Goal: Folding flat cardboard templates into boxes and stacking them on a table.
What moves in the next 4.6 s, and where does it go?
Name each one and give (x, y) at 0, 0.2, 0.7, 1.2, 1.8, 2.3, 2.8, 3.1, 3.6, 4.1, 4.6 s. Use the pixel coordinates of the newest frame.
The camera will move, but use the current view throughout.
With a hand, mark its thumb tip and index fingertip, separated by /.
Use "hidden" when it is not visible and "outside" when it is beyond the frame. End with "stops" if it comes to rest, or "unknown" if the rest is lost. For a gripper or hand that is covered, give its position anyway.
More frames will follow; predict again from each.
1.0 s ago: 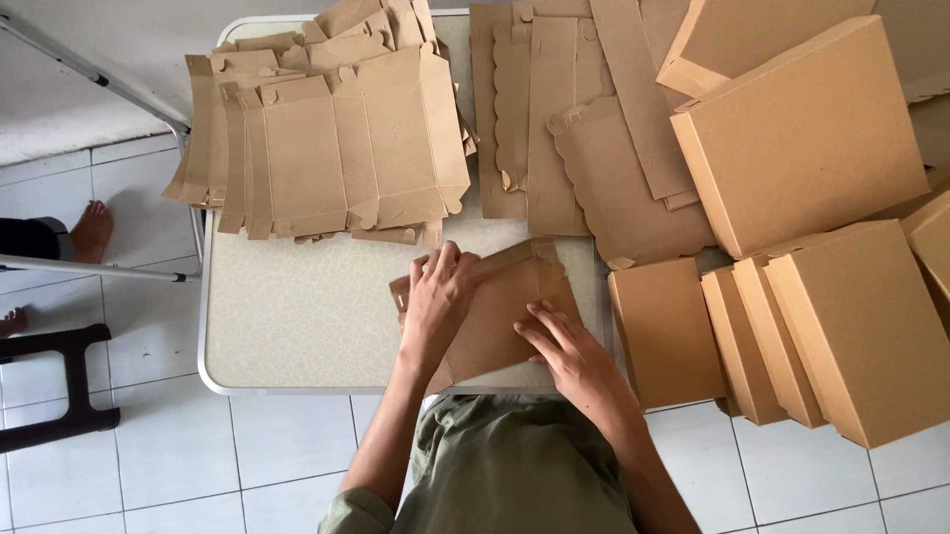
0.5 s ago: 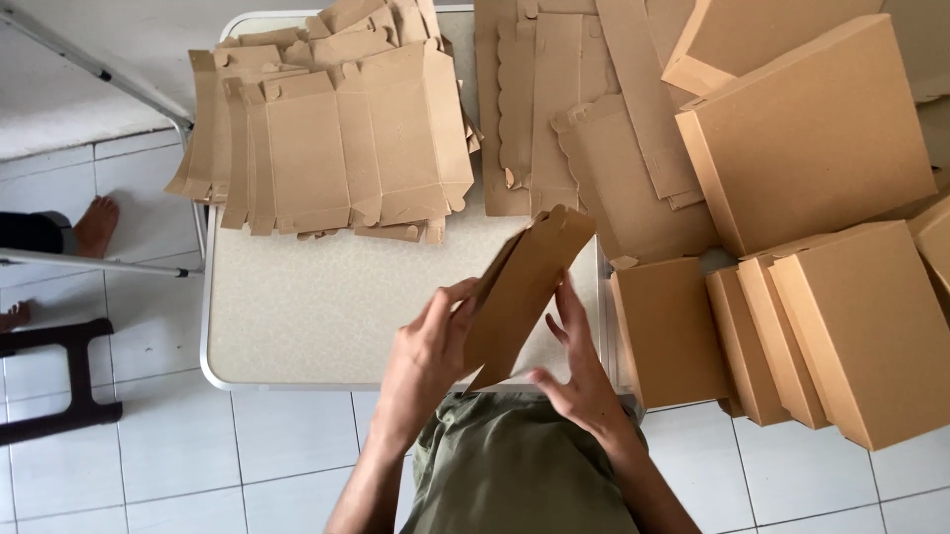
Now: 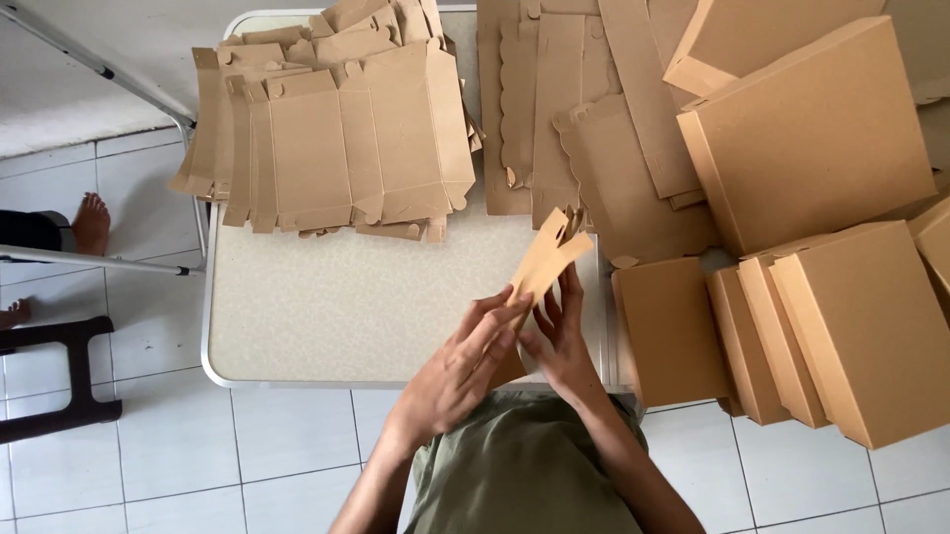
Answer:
brown cardboard box template: (534, 289) (525, 297) (534, 302) (543, 289) (508, 286) stops
left hand: (506, 341)/(531, 303) (525, 348)/(534, 291) (532, 353)/(530, 294) (462, 334)/(474, 302) (477, 291)/(461, 245) (490, 293)/(480, 250) (429, 279)/(390, 239) (471, 290)/(431, 244) (470, 287)/(443, 242) (491, 321)/(506, 268) (497, 294)/(512, 327)
right hand: (522, 330)/(568, 257) (528, 329)/(551, 260) (541, 316)/(551, 262) (579, 319)/(623, 252) (521, 349)/(528, 298) (516, 374)/(518, 296) (515, 377)/(515, 320) (519, 372)/(520, 323) (517, 376)/(514, 319) (538, 327)/(543, 243) (538, 368)/(532, 366)

